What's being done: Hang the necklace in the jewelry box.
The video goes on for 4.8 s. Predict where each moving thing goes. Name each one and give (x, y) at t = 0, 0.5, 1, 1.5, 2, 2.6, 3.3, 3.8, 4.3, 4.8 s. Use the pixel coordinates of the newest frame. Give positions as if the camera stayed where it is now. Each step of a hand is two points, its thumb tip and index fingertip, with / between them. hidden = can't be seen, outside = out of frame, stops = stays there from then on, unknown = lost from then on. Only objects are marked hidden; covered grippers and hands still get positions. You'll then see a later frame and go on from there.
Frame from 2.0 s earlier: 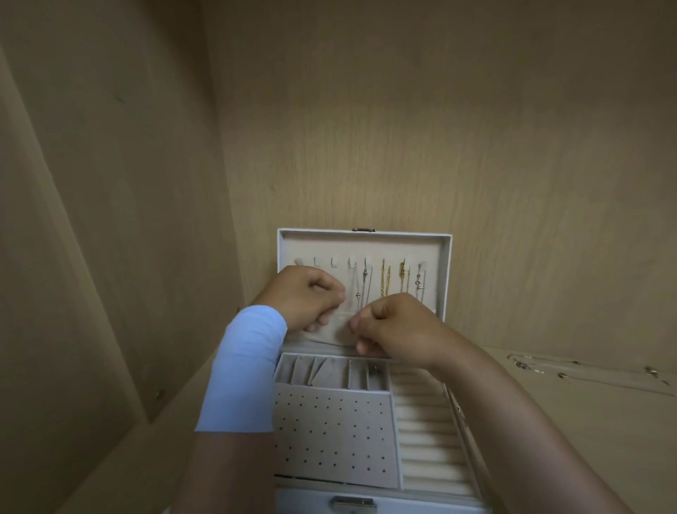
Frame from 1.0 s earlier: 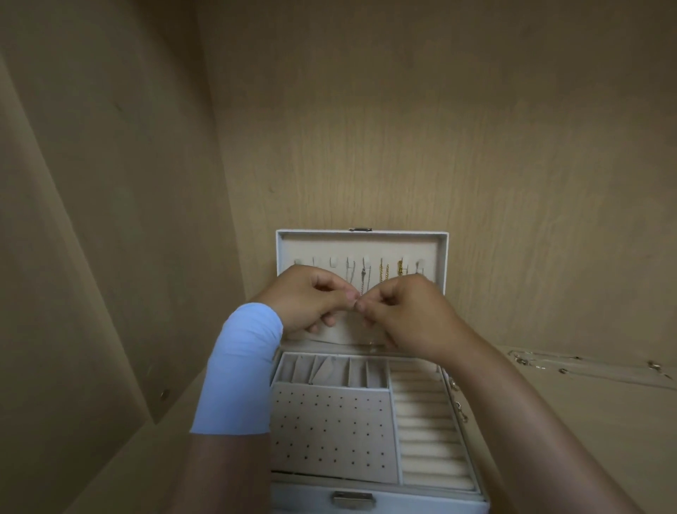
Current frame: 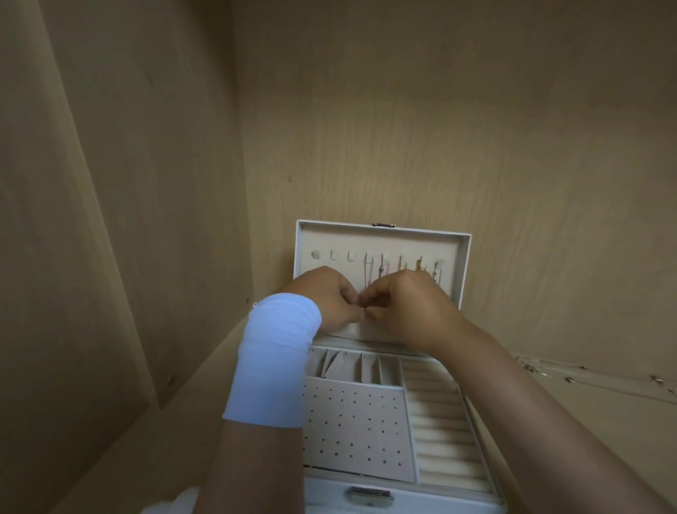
silver necklace with round pendant: (613, 390) (613, 390) (613, 390) outside outside outside (488, 324) (368, 303) (342, 265) (342, 253)
left hand: (363, 309)/(362, 305) (501, 328)/(508, 330) (540, 377)/(540, 374) (548, 389)/(549, 378) (548, 383)/(548, 386) (508, 340)/(536, 354) (375, 315)/(371, 333) (355, 288)/(368, 281) (337, 257)/(333, 267) (332, 252)/(324, 278)
right hand: (370, 312)/(357, 305) (531, 341)/(527, 336) (591, 392)/(554, 378) (599, 417)/(601, 412) (589, 385)/(592, 398) (571, 351)/(556, 357) (512, 291)/(499, 310) (363, 264)/(360, 288) (378, 267)/(380, 287) (370, 235)/(371, 246)

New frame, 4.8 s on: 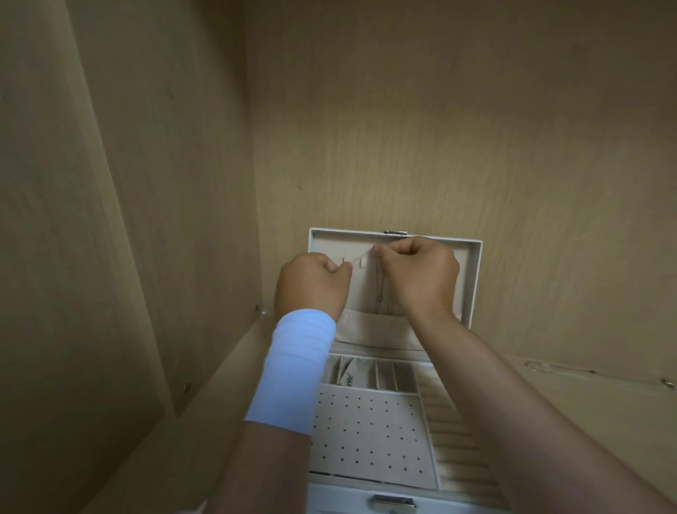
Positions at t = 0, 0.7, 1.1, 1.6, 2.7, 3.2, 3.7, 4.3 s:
silver necklace with round pendant: (358, 262) (356, 302) (364, 305) (370, 318) (360, 291) stops
left hand: (344, 260)/(337, 285) (359, 291)/(361, 302) (361, 309)/(368, 302) (378, 317)/(381, 319) (349, 315)/(357, 314) (328, 347)/(346, 354) (337, 369)/(350, 378) (341, 370)/(348, 383)
right hand: (381, 243)/(382, 254) (339, 316)/(334, 323) (373, 307)/(370, 321) (378, 323)/(385, 340) (363, 300)/(359, 300) (358, 354)/(344, 351) (355, 359)/(342, 364) (360, 362)/(341, 369)

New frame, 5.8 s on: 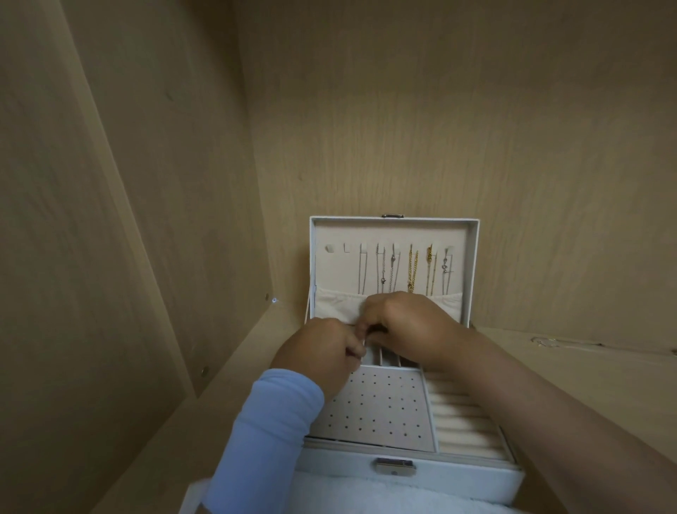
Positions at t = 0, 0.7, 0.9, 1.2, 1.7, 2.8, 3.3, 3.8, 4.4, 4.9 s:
thin rose-gold necklace: (566, 344) (566, 344) (566, 344) (566, 344) (566, 344) (577, 365) (600, 350) (564, 333) (420, 251) (357, 248)
left hand: (354, 354)/(367, 358) (362, 352)/(368, 348) (350, 344)/(357, 353) (371, 328)/(377, 322) (574, 342)/(570, 333) (552, 355)/(551, 369) (583, 325)/(591, 334) (550, 295)/(558, 304) (403, 251)/(405, 263) (344, 242)/(336, 261)
right hand: (368, 339)/(355, 338) (368, 335)/(359, 331) (379, 331)/(354, 330) (405, 320)/(380, 312) (616, 353)/(587, 345) (588, 374)/(579, 361) (598, 342)/(599, 355) (562, 289)/(563, 314) (447, 240)/(443, 260) (376, 238)/(376, 246)

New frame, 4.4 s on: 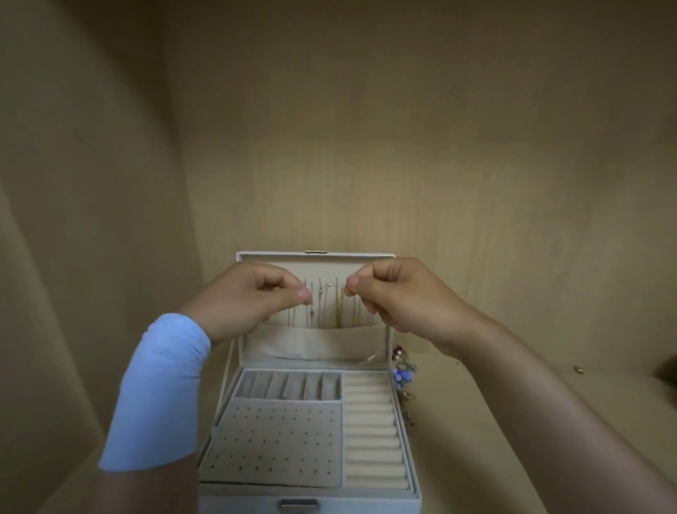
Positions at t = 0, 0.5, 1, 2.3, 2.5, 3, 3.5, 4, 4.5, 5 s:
thin rose-gold necklace: (328, 288) (281, 282) (269, 284) (280, 316) (273, 320) (273, 299) stops
left hand: (311, 289)/(313, 300) (268, 278)/(259, 296) (255, 282)/(245, 310) (284, 324)/(289, 331) (280, 312)/(284, 313) (259, 318)/(273, 315) (257, 327)/(266, 328) (267, 331)/(269, 316) (434, 356)/(439, 352) (475, 378)/(470, 356)
right hand: (352, 278)/(348, 296) (298, 273)/(298, 281) (285, 274)/(284, 283) (279, 291)/(287, 313) (278, 327)/(285, 344) (280, 290)/(282, 302) (274, 296)/(265, 298) (284, 322)/(272, 317) (437, 347)/(432, 350) (516, 386)/(493, 358)

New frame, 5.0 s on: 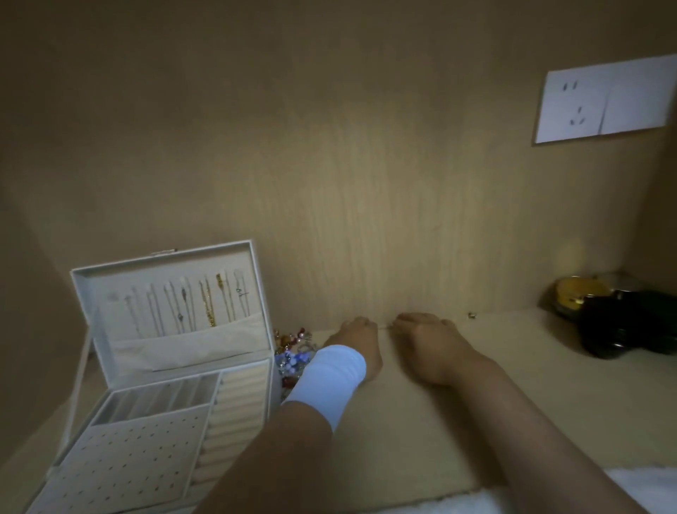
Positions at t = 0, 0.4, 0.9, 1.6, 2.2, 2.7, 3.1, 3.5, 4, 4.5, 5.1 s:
silver necklace with ornate pendant: (385, 326) (389, 348) (385, 353) (351, 352) (258, 364) (143, 284) (54, 306) (85, 316) (97, 327) (80, 350) (101, 346)
left hand: (371, 346)/(371, 324) (361, 342)/(373, 327) (357, 344)/(360, 338) (330, 318)/(334, 338) (263, 323)/(280, 326) (138, 256)/(174, 255) (69, 304)/(54, 319) (87, 297)/(73, 317) (100, 309)/(88, 335) (86, 335)/(104, 338) (128, 349)/(141, 355)
right hand: (409, 345)/(392, 322) (418, 339)/(402, 334) (388, 353)/(387, 344) (345, 326)/(341, 336) (262, 296)/(257, 322) (151, 237)/(140, 263) (112, 281)/(105, 300) (108, 280)/(108, 289) (120, 302)/(120, 310) (84, 360)/(83, 372) (107, 311)/(105, 330)

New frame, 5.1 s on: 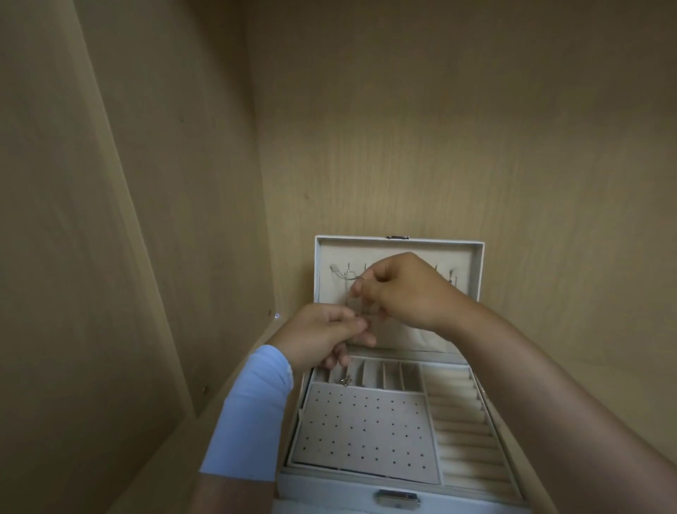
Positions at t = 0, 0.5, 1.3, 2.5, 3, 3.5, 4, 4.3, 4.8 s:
silver necklace with ornate pendant: (351, 313) (347, 314) (334, 275) (335, 294) (335, 285) stops
left hand: (365, 321)/(370, 329) (358, 308)/(361, 306) (329, 293)/(318, 311) (318, 308)/(321, 284) (333, 330)/(334, 328) (351, 304)/(350, 319) (329, 318)/(338, 305) (320, 309)/(327, 301) (322, 301)/(329, 304)
right hand: (356, 282)/(354, 299) (346, 323)/(344, 338) (333, 265)/(329, 268) (350, 307)/(340, 307) (369, 335)/(360, 340) (347, 312)/(336, 309) (356, 280)/(350, 284) (344, 291)/(347, 294) (341, 316)/(337, 313)

